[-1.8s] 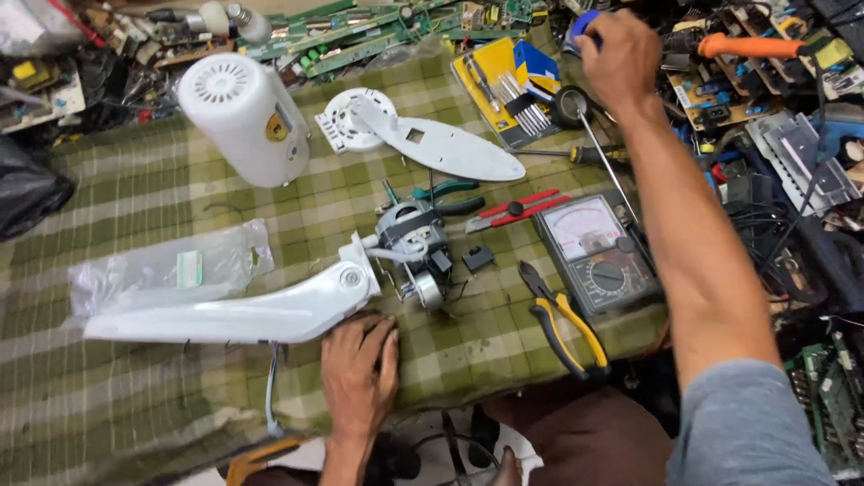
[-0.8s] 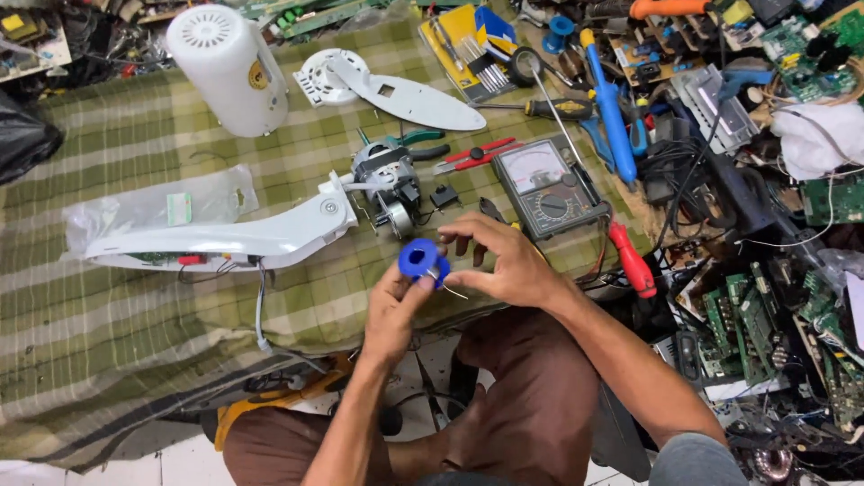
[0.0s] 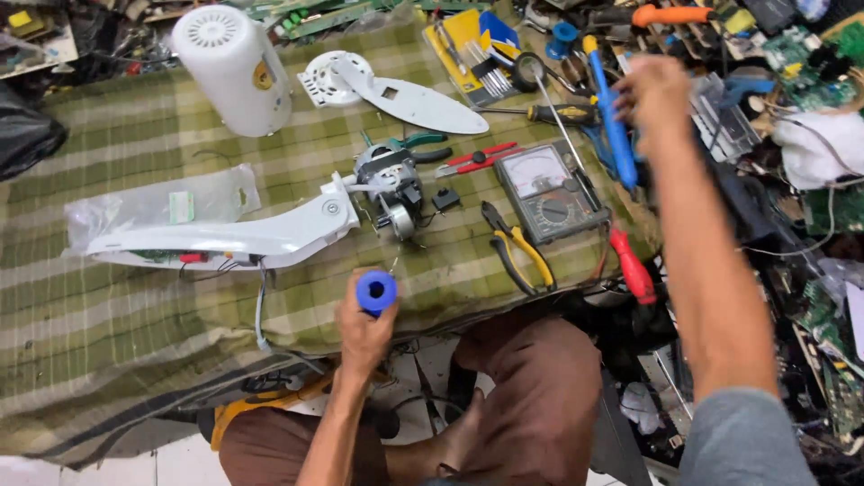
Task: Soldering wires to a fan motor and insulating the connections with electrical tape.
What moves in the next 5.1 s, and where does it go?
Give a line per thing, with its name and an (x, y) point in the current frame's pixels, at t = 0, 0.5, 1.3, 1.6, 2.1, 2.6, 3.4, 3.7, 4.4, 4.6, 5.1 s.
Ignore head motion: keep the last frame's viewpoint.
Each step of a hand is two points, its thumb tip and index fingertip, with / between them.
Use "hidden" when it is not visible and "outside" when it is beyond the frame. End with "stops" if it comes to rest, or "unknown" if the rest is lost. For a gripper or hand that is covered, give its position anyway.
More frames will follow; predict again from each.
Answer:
blue solder wire spool: (377, 292) (399, 294) (407, 291) (406, 290) (403, 291) (401, 288) (424, 275) (421, 274) (423, 269) (410, 281) (392, 287)
orange-handled soldering iron: (656, 15) (698, 37) (782, 81) (754, 118) (753, 115) (519, 285) (517, 274) (539, 272) (531, 276) (533, 276) (514, 276)
left hand: (399, 291)/(387, 281) (407, 289)/(401, 281) (413, 287)/(403, 283) (415, 288)/(405, 281) (415, 292)/(404, 282) (412, 290)/(401, 289) (433, 280)/(416, 271) (420, 312)/(367, 267) (442, 288)/(408, 260) (424, 285)/(406, 270) (402, 301)/(381, 282)
right hand: (632, 64)/(633, 62) outside (800, 89)/(802, 67) (745, 118)/(753, 110) (756, 102)/(760, 101) (514, 282)/(514, 271) (520, 275)/(521, 264) (540, 272)/(544, 259) (542, 278)/(539, 270) (543, 279)/(540, 272) (521, 280)/(517, 274)

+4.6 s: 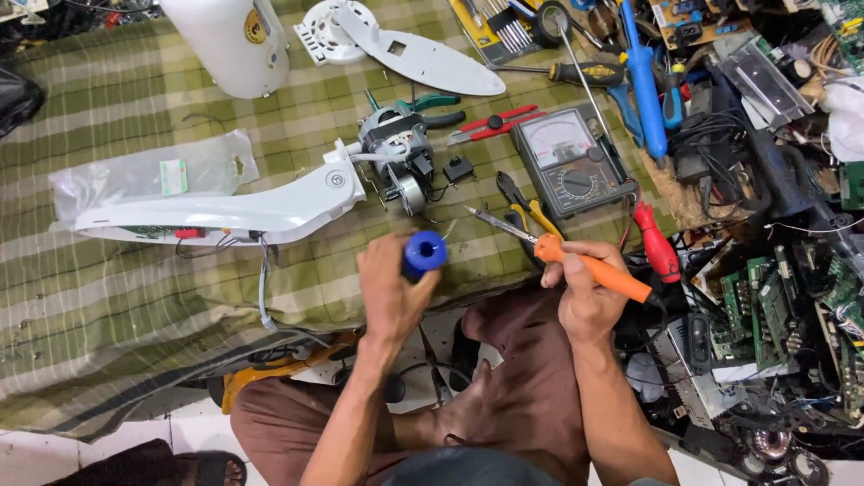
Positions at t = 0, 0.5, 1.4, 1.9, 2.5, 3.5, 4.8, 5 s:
blue solder wire spool: (424, 254) (403, 260) (407, 257) (408, 256) stops
orange-handled soldering iron: (564, 255) (541, 257) (524, 256) stops
left hand: (438, 259)/(419, 243) (414, 274)/(392, 254) (417, 270)/(394, 252) (418, 267)/(395, 248) stops
right hand: (569, 256)/(565, 248) (544, 256)/(540, 249) (527, 257)/(520, 250) (527, 257)/(522, 249) (528, 256)/(522, 250) (533, 259)/(529, 251) (529, 253)/(522, 248) (528, 253)/(522, 248)

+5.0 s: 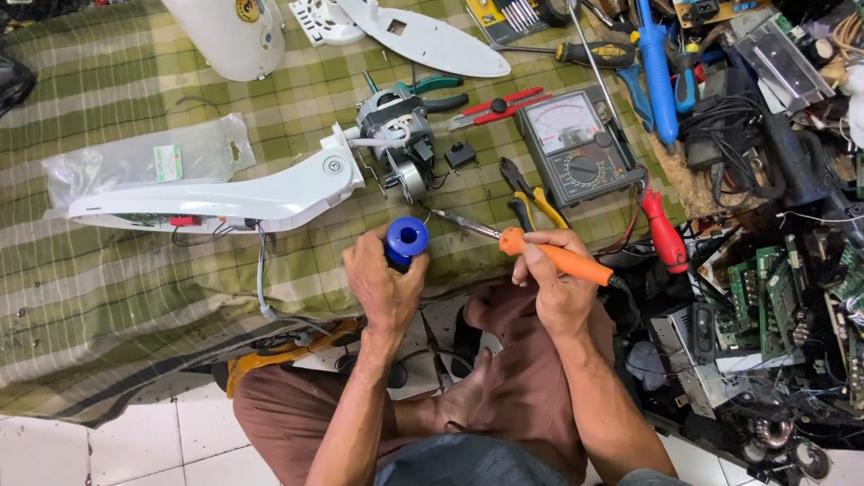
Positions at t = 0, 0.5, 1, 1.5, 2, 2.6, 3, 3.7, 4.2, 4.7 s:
blue solder wire spool: (406, 240) (417, 265) (456, 282) (431, 243) (452, 231) stops
orange-handled soldering iron: (528, 247) (560, 243) (528, 247) (589, 189) (565, 191) stops
left hand: (417, 253)/(394, 236) (438, 264)/(412, 249) (487, 293)/(451, 267) (455, 232)/(436, 223) (458, 230)/(452, 216) stops
right hand: (531, 245)/(524, 240) (563, 268)/(566, 245) (512, 269)/(520, 256) (600, 182)/(591, 176) (574, 185)/(567, 177) (565, 185)/(559, 178) stops

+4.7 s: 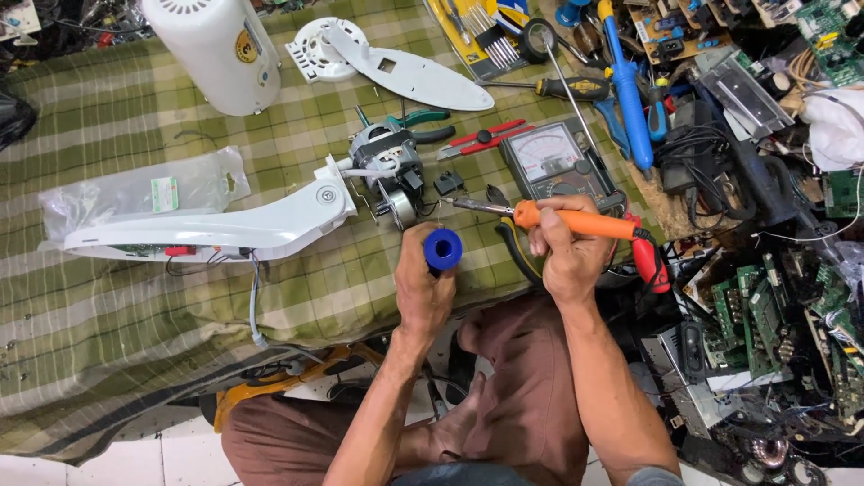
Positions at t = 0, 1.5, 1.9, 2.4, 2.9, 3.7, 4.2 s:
blue solder wire spool: (441, 250) (442, 246) (443, 244) (440, 251) (440, 252) (453, 261) (461, 263)
orange-handled soldering iron: (543, 216) (542, 217) (543, 216) (542, 216) (544, 218) (683, 141) outside
left hand: (449, 250)/(442, 236) (447, 249)/(441, 234) (449, 248)/(442, 232) (447, 248)/(441, 236) (445, 249)/(441, 240) (464, 268)/(451, 237) (474, 270)/(453, 231)
right hand: (547, 212)/(542, 205) (546, 211)/(541, 204) (547, 212)/(541, 203) (548, 211)/(541, 204) (548, 211)/(541, 205) (694, 126)/(677, 137) outside

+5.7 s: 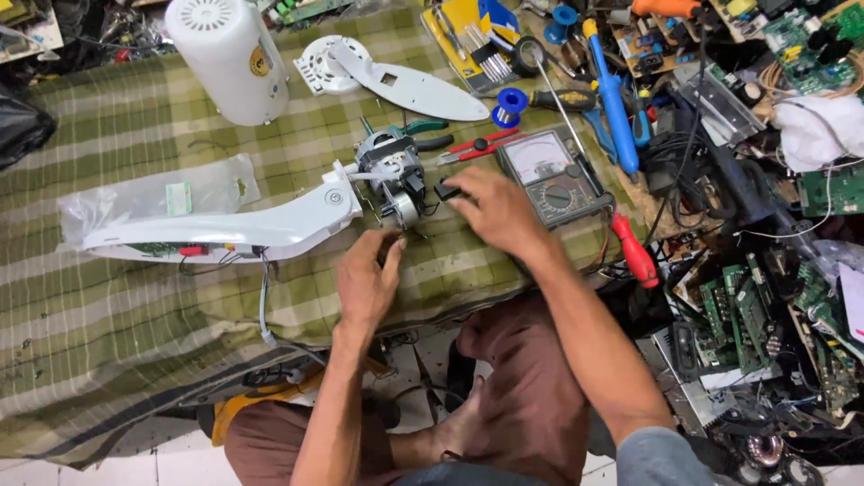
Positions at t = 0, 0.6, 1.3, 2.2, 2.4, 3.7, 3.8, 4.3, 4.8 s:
black electrical tape roll: (529, 57) (529, 57) (529, 57) (529, 57) (529, 57) (529, 57) (529, 57) (530, 57) (545, 9)
right hand: (454, 204)/(446, 189) (447, 195)/(438, 189) (438, 205)/(438, 201) (448, 225)/(453, 224) (450, 194)/(445, 190) (528, 104)/(532, 77) (513, 116)/(523, 72) (530, 78)/(533, 50) (551, 26)/(548, 16)

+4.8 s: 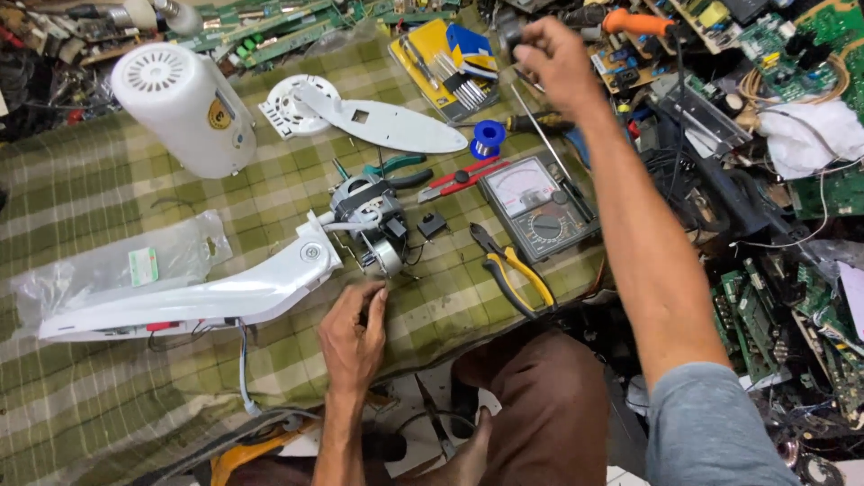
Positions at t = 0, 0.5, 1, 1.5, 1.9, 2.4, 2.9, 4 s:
black electrical tape roll: (512, 36) (460, 295) (465, 280) (466, 280) (457, 282) (460, 314) (441, 309) (439, 290)
left hand: (384, 295)/(383, 286) (424, 321)/(415, 281) (480, 304)/(471, 293) (483, 305)/(471, 297) (477, 304)/(464, 295) (479, 321)/(479, 305) (449, 279)/(456, 277) (495, 414)/(548, 407)
right hand: (520, 52)/(516, 42) (480, 273)/(461, 283) (476, 292)/(480, 257) (492, 284)/(493, 285) (477, 284)/(479, 281) (486, 302)/(484, 305) (490, 275)/(495, 262) (468, 306)/(487, 256)

